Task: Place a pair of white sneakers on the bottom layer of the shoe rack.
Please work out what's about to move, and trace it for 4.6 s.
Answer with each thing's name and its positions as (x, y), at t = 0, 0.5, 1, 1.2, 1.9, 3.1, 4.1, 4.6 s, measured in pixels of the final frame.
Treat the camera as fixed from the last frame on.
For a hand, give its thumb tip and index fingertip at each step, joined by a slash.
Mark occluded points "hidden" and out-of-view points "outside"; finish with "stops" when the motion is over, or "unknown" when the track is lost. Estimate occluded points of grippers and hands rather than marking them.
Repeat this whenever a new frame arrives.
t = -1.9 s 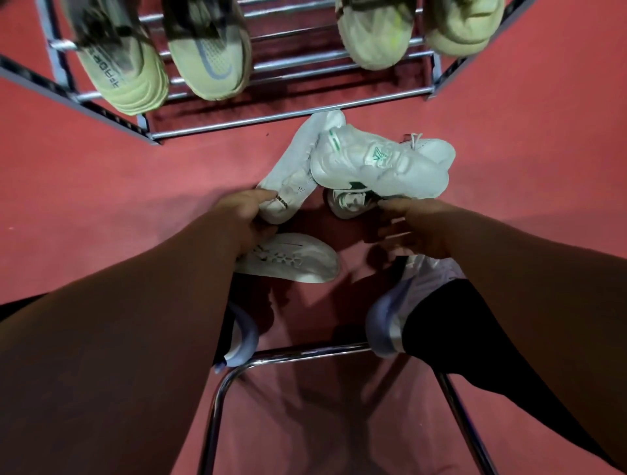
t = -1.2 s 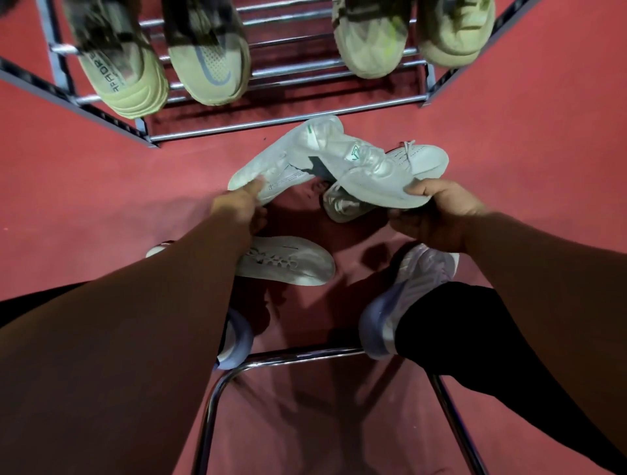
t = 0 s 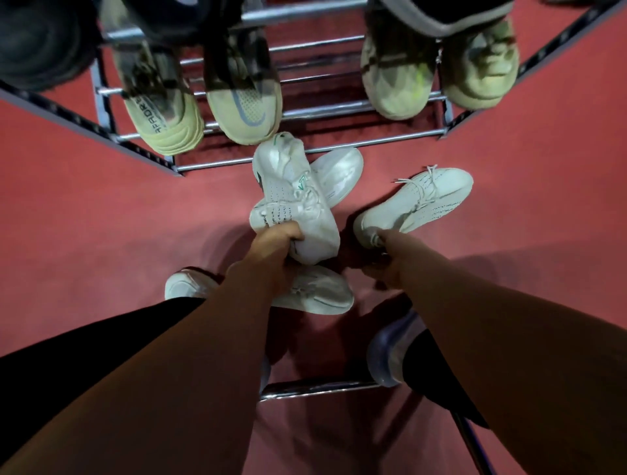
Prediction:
white sneaker with green accents: (297, 199) (327, 185) (357, 164) (352, 156) (368, 130) (355, 94) stops
white sneaker with green accents: (414, 204) (429, 210) (432, 180) (430, 153) (433, 130) (422, 121) stops
white sneaker with black marks: (323, 183) (323, 183) (323, 183) (323, 183) (323, 183) (323, 186) (283, 187) (264, 173)
white sneaker with black marks: (309, 290) (309, 290) (309, 290) (309, 290) (309, 290) (309, 290) (290, 287) (273, 272)
left hand: (307, 238)/(314, 221) (338, 252)/(337, 215) (371, 230)/(368, 187) (363, 216)/(356, 177) (383, 146)/(381, 126) (285, 177)/(293, 173) (249, 281)/(240, 280) (238, 253)/(234, 257)
right hand: (366, 236)/(367, 242) (415, 238)/(408, 242) (433, 224)/(424, 224) (435, 173)/(433, 169) (439, 138)/(436, 145) (369, 189)/(364, 194) (338, 194)/(322, 199) (293, 197)/(286, 199)

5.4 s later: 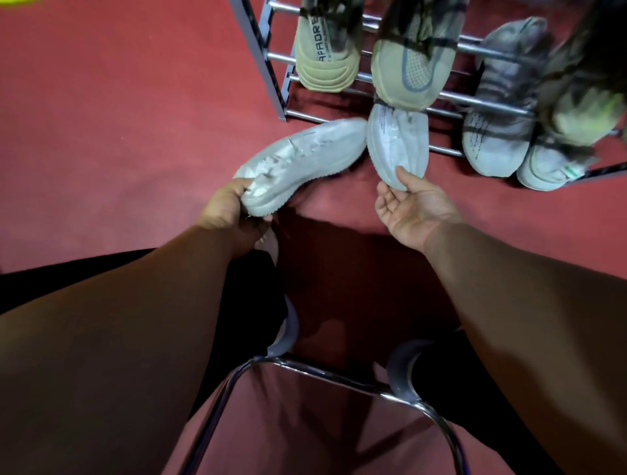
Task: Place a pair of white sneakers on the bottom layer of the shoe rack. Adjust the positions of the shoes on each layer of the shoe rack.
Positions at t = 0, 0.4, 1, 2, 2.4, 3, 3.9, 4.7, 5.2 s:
white sneaker with black marks: (398, 139) (401, 138) (412, 137) (385, 139) (378, 120) (377, 117) (378, 125) stops
white sneaker with black marks: (302, 164) (320, 164) (308, 130) (320, 116) (324, 110) stops
left hand: (265, 189)/(270, 187) (298, 207)/(303, 210) (305, 154)/(306, 158) (317, 148)/(320, 150) (323, 130)/(330, 138) (321, 129)/(329, 140) (313, 145)/(318, 154) unknown
right hand: (390, 170)/(390, 167) (388, 171)/(393, 163) (401, 170)/(406, 159) (369, 184)/(366, 173) (373, 144)/(363, 152) (376, 141)/(366, 148) (388, 155)/(389, 166) unknown

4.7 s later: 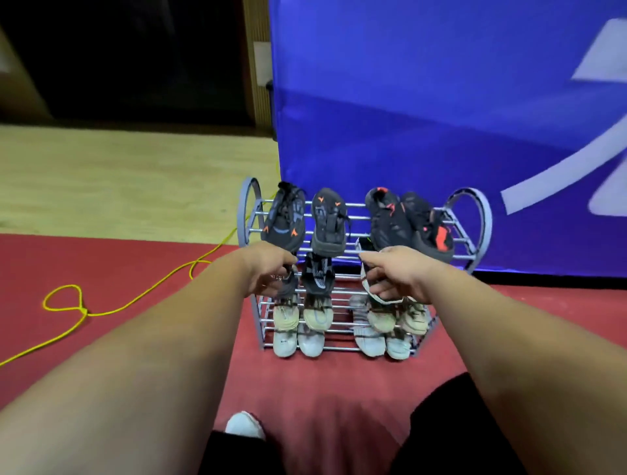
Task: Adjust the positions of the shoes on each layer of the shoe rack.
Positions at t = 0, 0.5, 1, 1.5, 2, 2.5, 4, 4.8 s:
black sneaker with red heel tab: (388, 219) (388, 219) (388, 219) (388, 219) (388, 219) (388, 219) (389, 206) (391, 199)
left hand: (294, 260)/(293, 265) (360, 187)/(357, 192) (390, 170)/(380, 167) (387, 215)/(374, 193) (426, 199)/(413, 173) (406, 220)/(397, 208) (406, 224)/(381, 205) (358, 189)/(355, 190)
right hand: (359, 254)/(365, 265) (432, 174)/(445, 191) (485, 163)/(503, 174) (444, 211)/(463, 193) (473, 216)/(487, 199) (449, 218)/(455, 200) (431, 218)/(436, 208) (465, 188)/(438, 204)

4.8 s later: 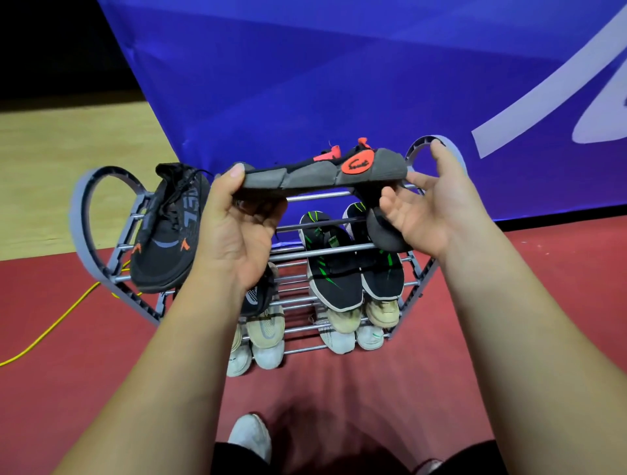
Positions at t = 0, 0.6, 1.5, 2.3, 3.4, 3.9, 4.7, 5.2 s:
black sneaker with red heel tab: (318, 173) (332, 180) (328, 178) (321, 203) (328, 200) (333, 201) (323, 202) (323, 202)
black sneaker with red heel tab: (384, 217) (384, 217) (384, 217) (384, 217) (378, 194) (384, 195) (383, 200) (383, 200)
black sneaker with orange toe marks: (169, 228) (169, 228) (169, 228) (169, 228) (169, 228) (169, 228) (169, 228) (168, 215)
left hand: (250, 171)/(256, 169) (240, 171)/(263, 169) (309, 213)/(306, 204) (326, 214)/(304, 210) (356, 245)/(320, 212) (363, 246)/(327, 213) (189, 262)/(166, 233) (207, 258)/(156, 225)
right hand: (428, 141)/(390, 170) (429, 150)/(400, 181) (333, 198)/(357, 194) (362, 230)/(356, 226) (370, 232)/(397, 213) (371, 236)/(399, 215) (294, 238)/(300, 216) (200, 267)/(244, 231)

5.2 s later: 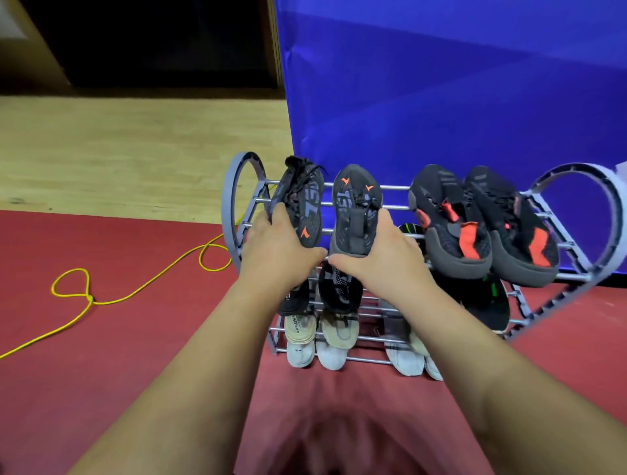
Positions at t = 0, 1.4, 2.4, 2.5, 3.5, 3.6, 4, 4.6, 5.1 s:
black sneaker with orange toe marks: (298, 204) (312, 144) (374, 189) (376, 192) (294, 211) stops
left hand: (327, 249)/(284, 211) (311, 188)/(288, 165) (276, 151)/(286, 164) (290, 162)/(284, 166) (313, 252)/(296, 214) (310, 270)/(291, 212) (305, 258)/(291, 221) (303, 255)/(291, 220) (317, 260)/(298, 222)
right hand: (325, 257)/(363, 231) (379, 180)/(377, 188) (451, 174)/(414, 186) (439, 179)/(416, 182) (351, 208)/(361, 200) (334, 233)/(360, 216) (317, 254)/(347, 233) (318, 254)/(346, 236) (333, 271)/(357, 229)

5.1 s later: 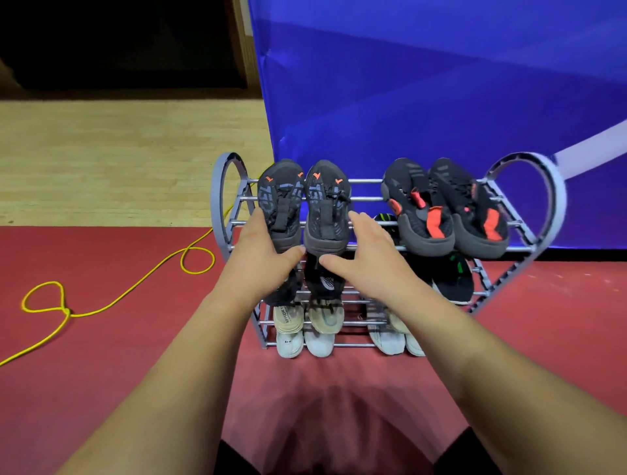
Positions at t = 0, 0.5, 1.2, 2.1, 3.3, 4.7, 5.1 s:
black sneaker with green stripes: (407, 253) (407, 253) (407, 253) (405, 275) (416, 267) (402, 278) (396, 278)
left hand: (305, 248)/(285, 216) (464, 282)/(428, 232) (438, 329)/(423, 314) (412, 285)/(409, 283) (380, 259)/(371, 266) (424, 295)/(424, 304) (419, 300)/(396, 283)
right hand: (320, 258)/(338, 219) (464, 296)/(478, 225) (528, 349)/(520, 314) (445, 297)/(445, 306) (476, 287)/(460, 285) (425, 295)/(418, 286) (419, 306)/(414, 318)

